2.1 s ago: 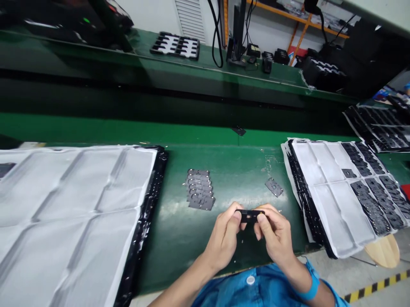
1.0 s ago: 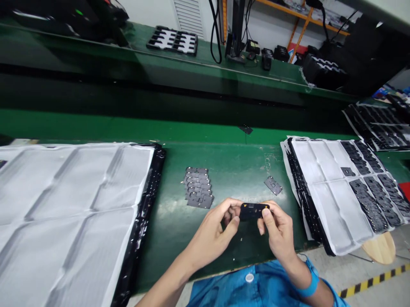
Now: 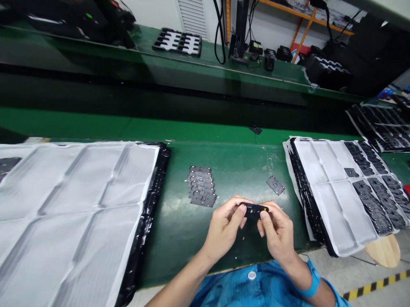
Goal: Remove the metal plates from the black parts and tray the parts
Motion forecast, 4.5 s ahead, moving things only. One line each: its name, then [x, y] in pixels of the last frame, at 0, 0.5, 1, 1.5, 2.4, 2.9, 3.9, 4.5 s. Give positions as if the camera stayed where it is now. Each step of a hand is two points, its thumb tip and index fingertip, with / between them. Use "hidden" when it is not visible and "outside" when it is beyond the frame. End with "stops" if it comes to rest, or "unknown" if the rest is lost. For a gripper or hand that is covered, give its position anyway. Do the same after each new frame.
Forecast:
black plastic part: [254, 211] [253, 212] [249, 214] [252, 217] [248, 221] [237, 223] [232, 227] [237, 227]
left hand: [248, 204]/[252, 209] [247, 207]/[252, 211] [242, 205]/[248, 213] [244, 212]/[248, 218] [236, 215]/[248, 222] [232, 217]/[243, 222] [232, 219]/[240, 224] [233, 222]/[241, 227]
right hand: [263, 211]/[255, 217] [263, 213]/[255, 219] [259, 218]/[249, 218] [262, 214]/[255, 215] [259, 212]/[253, 217] [250, 212]/[247, 218] [245, 223]/[240, 224] [246, 213]/[245, 224]

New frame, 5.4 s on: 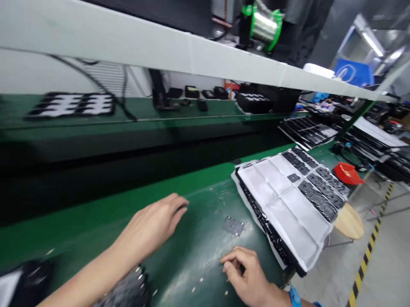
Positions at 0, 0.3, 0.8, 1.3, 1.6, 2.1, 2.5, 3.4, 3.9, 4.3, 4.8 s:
black plastic part: [236, 161] [236, 161] [241, 159] [228, 158] [219, 199] [208, 285] [205, 302] [203, 292] [204, 296] [207, 297] [210, 291]
left hand: [183, 210]/[185, 211] [232, 162]/[233, 158] [242, 162]/[240, 158] [232, 158]/[229, 160] [222, 197]/[218, 201] [211, 290]/[214, 297] outside [198, 297]/outside [184, 300]/outside [187, 298]/outside [197, 297]/outside

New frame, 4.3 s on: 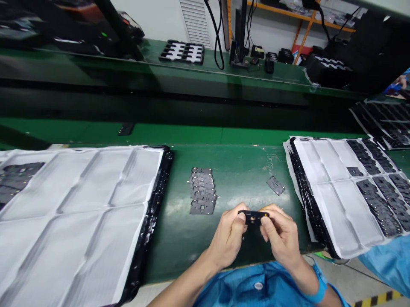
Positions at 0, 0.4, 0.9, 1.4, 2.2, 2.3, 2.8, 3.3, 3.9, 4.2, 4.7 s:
black plastic part: [254, 217] [256, 215] [260, 210] [257, 211] [256, 212] [256, 212] [257, 213] [257, 218] [221, 228] [195, 212] [188, 218]
left hand: [244, 209]/[241, 227] [247, 214]/[244, 228] [249, 208]/[257, 209] [250, 206]/[258, 212] [251, 216]/[256, 211] [252, 219]/[256, 213] [254, 217]/[255, 223] [251, 230]/[255, 230] [215, 223]/[218, 225] [192, 210]/[196, 208] [196, 215]/[200, 211]
right hand: [264, 217]/[255, 223] [265, 213]/[258, 222] [269, 210]/[263, 219] [267, 211]/[260, 220] [266, 212]/[259, 207] [267, 211]/[259, 209] [268, 208]/[260, 209] [268, 205]/[262, 212] [237, 218]/[231, 215] [275, 190]/[276, 180] [281, 191]/[280, 181]

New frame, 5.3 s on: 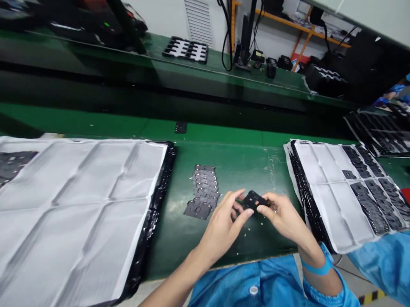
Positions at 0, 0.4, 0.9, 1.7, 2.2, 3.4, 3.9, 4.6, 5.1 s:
black plastic part: [256, 202] [252, 208] [254, 210] [247, 219] [202, 206] hidden hidden hidden hidden
stack of black plastic parts: [205, 189] [205, 189] [205, 189] [205, 189] [204, 194] [201, 186] [198, 199] [270, 186] [345, 163]
left hand: [248, 211]/[249, 199] [254, 209]/[249, 215] [256, 211]/[249, 223] [247, 220]/[246, 231] [198, 214]/[196, 199] [200, 198]/[202, 183] unknown
right hand: [259, 205]/[258, 208] [257, 209]/[254, 204] [262, 207]/[255, 208] [255, 211]/[251, 217] [212, 212]/[210, 198] [205, 199]/[205, 182] [199, 209]/[202, 189] [271, 197]/[273, 186] [363, 206]/[368, 196]

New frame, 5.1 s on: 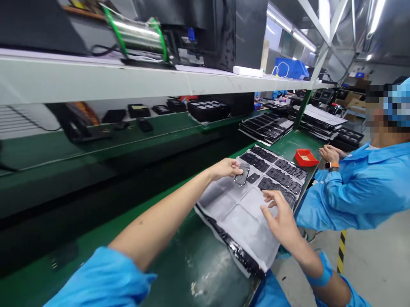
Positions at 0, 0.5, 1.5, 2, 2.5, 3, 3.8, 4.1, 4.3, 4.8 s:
stack of black plastic parts: [241, 174] [252, 170] [249, 167] [248, 167] [244, 168] [243, 169] [246, 175] stops
left hand: [248, 171]/[242, 171] [253, 171]/[250, 169] [247, 174]/[244, 172] [245, 171]/[242, 170] [244, 169]/[239, 169] [239, 168]/[236, 168] [242, 169]/[239, 167] stops
right hand: [264, 206]/[262, 194] [260, 177]/[258, 173] [256, 176]/[251, 167] [253, 176]/[248, 165] [251, 173]/[246, 165] [251, 171]/[246, 167] [253, 175]/[250, 171] [251, 173]/[249, 172] [252, 171]/[250, 171] [254, 172]/[252, 171]

